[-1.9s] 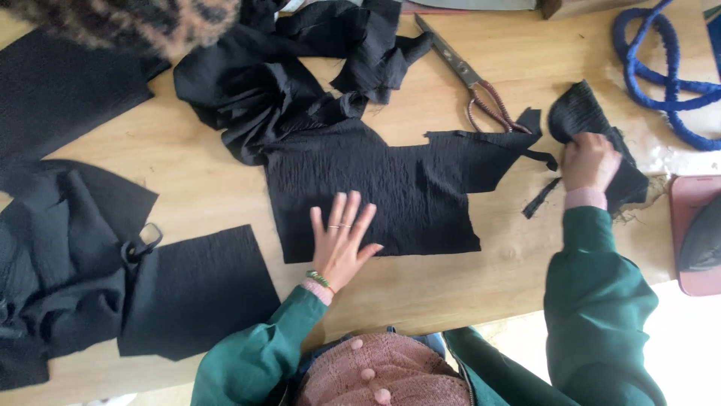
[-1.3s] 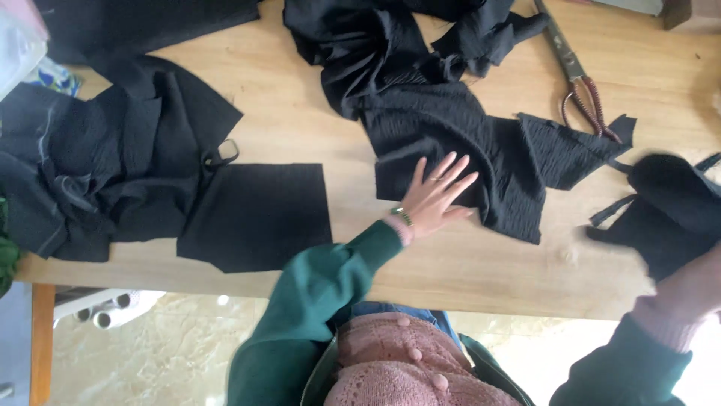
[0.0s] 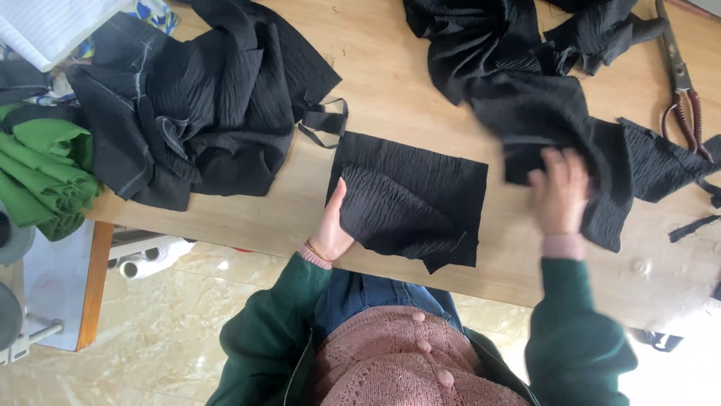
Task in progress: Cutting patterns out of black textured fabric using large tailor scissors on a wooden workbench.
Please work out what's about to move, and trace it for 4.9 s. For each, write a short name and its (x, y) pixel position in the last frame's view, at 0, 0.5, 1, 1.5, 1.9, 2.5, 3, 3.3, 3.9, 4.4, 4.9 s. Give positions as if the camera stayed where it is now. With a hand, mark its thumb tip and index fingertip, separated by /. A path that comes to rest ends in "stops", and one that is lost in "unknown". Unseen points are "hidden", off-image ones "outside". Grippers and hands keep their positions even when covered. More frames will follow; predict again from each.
curved black fabric piece: (400, 220) (404, 221) (408, 222) (404, 218) (404, 218) (405, 220) (402, 219) (402, 219) (402, 218) (434, 223) (566, 233)
left hand: (340, 179)/(375, 180) (356, 178)/(340, 149) (350, 187)/(346, 159) (351, 202)/(333, 170) (346, 225)/(329, 181) (355, 238)/(360, 217) (354, 234)/(355, 222) (355, 226)/(347, 223) (344, 222)/(346, 215) (397, 207)/(398, 202) (534, 222)/(525, 222)
right hand: (534, 173)/(546, 152) (460, 213)/(456, 207) (458, 248)/(471, 243) (460, 232)/(477, 201) (469, 234)/(484, 207) (465, 252)/(480, 231) (456, 263)/(465, 250) (444, 277)/(448, 266) (446, 271)/(449, 269) (494, 262)/(494, 257) (613, 300)/(622, 290)

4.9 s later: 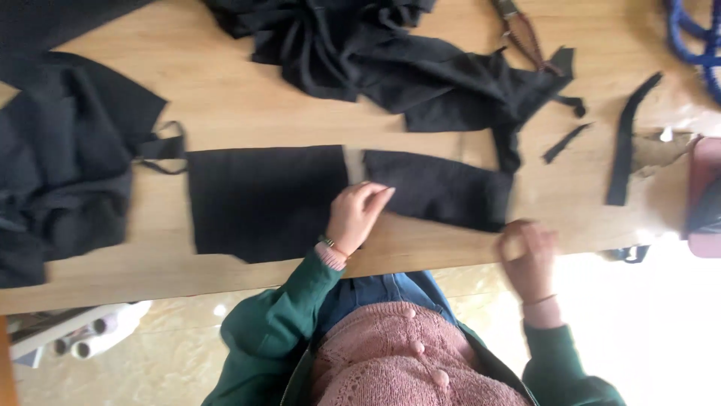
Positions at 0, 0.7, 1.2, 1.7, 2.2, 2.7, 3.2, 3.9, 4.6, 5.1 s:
curved black fabric piece: (437, 189) (428, 192) (430, 194) (423, 192) (423, 192) (421, 190) (423, 194) (430, 190) (426, 192) (444, 213)
left hand: (393, 190)/(388, 192) (438, 228)/(437, 224) (438, 230)/(433, 227) (428, 230)/(423, 229) (419, 232)/(420, 227) (439, 224)/(432, 212) (430, 225)/(414, 223) (414, 215)/(409, 204) (419, 235)/(425, 220) (424, 228)/(425, 223)
right hand: (506, 240)/(510, 229) (492, 183)/(486, 173) (496, 190)/(494, 178) (496, 195)/(497, 180) (499, 228)/(498, 214) (499, 228)/(499, 213) (496, 228)/(499, 212) (513, 220)/(512, 212) (466, 269)/(459, 248) (502, 245)/(509, 241)

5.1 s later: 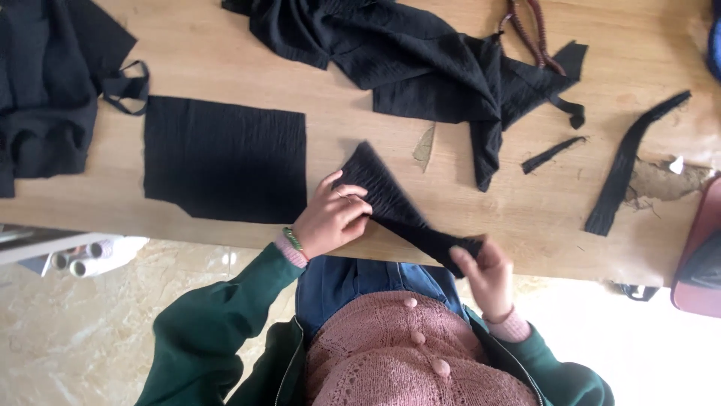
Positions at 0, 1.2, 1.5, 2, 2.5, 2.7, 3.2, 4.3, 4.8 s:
large tailor scissors: (525, 23) outside (593, 16) (552, 278) (544, 277) (546, 272) (548, 268) (365, 337) (72, 308)
curved black fabric piece: (394, 205) (390, 192) (387, 190) (385, 188) (386, 188) (385, 188) (384, 187) (329, 180) (118, 170)
left hand: (368, 217)/(370, 212) (435, 254)/(440, 215) (435, 265)/(444, 226) (456, 239)/(456, 219) (453, 222)/(457, 220) (453, 221)/(457, 221) (452, 221)/(457, 220) (371, 237)/(376, 237) (160, 238)/(166, 233)
right hand: (449, 250)/(458, 248) (529, 53)/(555, 19) (591, 68)/(610, 30) (588, 313)/(546, 277) (570, 305)/(542, 280) (563, 296)/(526, 277) (555, 288)/(529, 264) (367, 377)/(349, 341) (93, 333)/(140, 294)

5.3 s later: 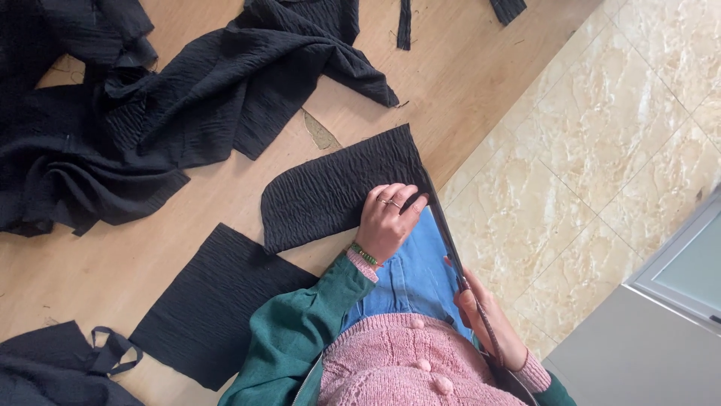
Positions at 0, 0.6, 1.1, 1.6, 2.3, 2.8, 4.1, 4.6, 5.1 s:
large tailor scissors: (460, 274) (311, 384) (278, 405) (276, 395) (297, 404) (301, 403) (275, 390) (275, 386) (323, 374)
curved black fabric piece: (341, 188) (209, 327) (183, 356) (178, 359) (178, 358) (175, 359) (177, 354) stops
left hand: (419, 201)/(426, 198) (278, 343)/(282, 341) (249, 382)/(252, 381) (244, 386)/(248, 386) (237, 375)/(237, 370) (245, 382)/(242, 356) (233, 366)/(244, 355) (236, 366)/(246, 356) (206, 350)/(198, 339)
right hand: (463, 292)/(443, 260) (303, 404)/(307, 365) outside/(273, 402) outside/(268, 393) outside/(289, 393) outside/(293, 389) outside/(269, 385) outside/(268, 387) (303, 383)/(312, 372)

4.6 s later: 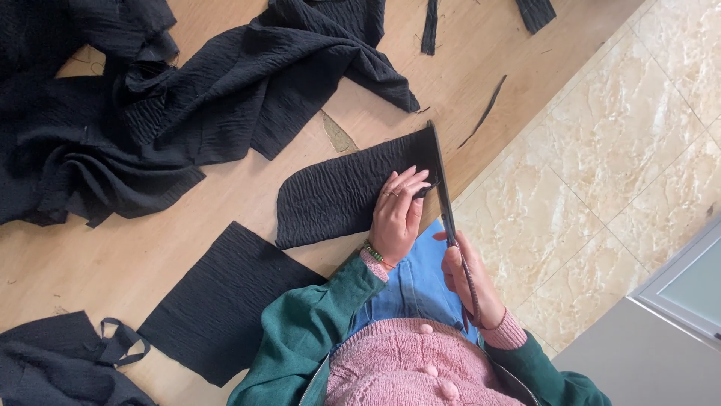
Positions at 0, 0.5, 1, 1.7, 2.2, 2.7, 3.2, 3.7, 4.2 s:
large tailor scissors: (449, 229) (516, 200) (403, 114) outside outside outside outside outside outside
curved black fabric piece: (353, 187) (361, 185) (372, 170) outside outside outside outside outside outside
left hand: (422, 195)/(431, 184) (385, 181)/(381, 164) (327, 161)/(318, 152) (528, 8)/outside outside outside outside outside outside
right hand: (451, 246)/(433, 239) (494, 212)/(493, 208) (425, 130)/(420, 112) outside outside outside outside outside outside

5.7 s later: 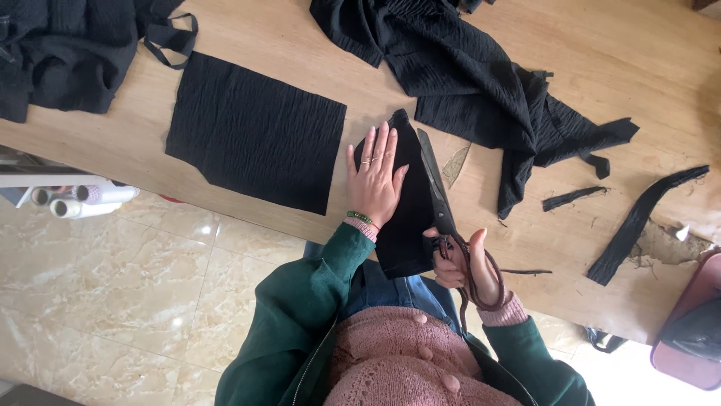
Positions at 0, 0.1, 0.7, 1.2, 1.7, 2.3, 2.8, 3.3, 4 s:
large tailor scissors: (446, 223) (444, 218) (440, 190) (499, 154) (525, 221) (537, 207) (542, 192) (560, 177) (552, 268)
curved black fabric piece: (400, 195) (400, 193) (405, 192) (407, 195) (404, 187) (404, 195) (404, 195) (400, 172) (422, 158)
large crumpled black fabric remnant: (462, 79) (462, 79) (462, 79) (481, 64) (531, 54) stops
left hand: (407, 165)/(395, 130) (408, 165)/(395, 130) (407, 164)/(395, 129) (407, 160)/(394, 125) (434, 210)/(424, 160) (415, 227)/(427, 178) (415, 227)/(427, 179) (428, 189)/(418, 144) (421, 216)/(431, 183)
right hand: (487, 228)/(425, 234) (488, 221)/(423, 226) (480, 189)/(421, 202) (487, 161)/(494, 157) (547, 226)/(504, 219) (567, 209)/(513, 210) (553, 197)/(528, 189) (552, 195)/(548, 183) (543, 293)/(531, 268)

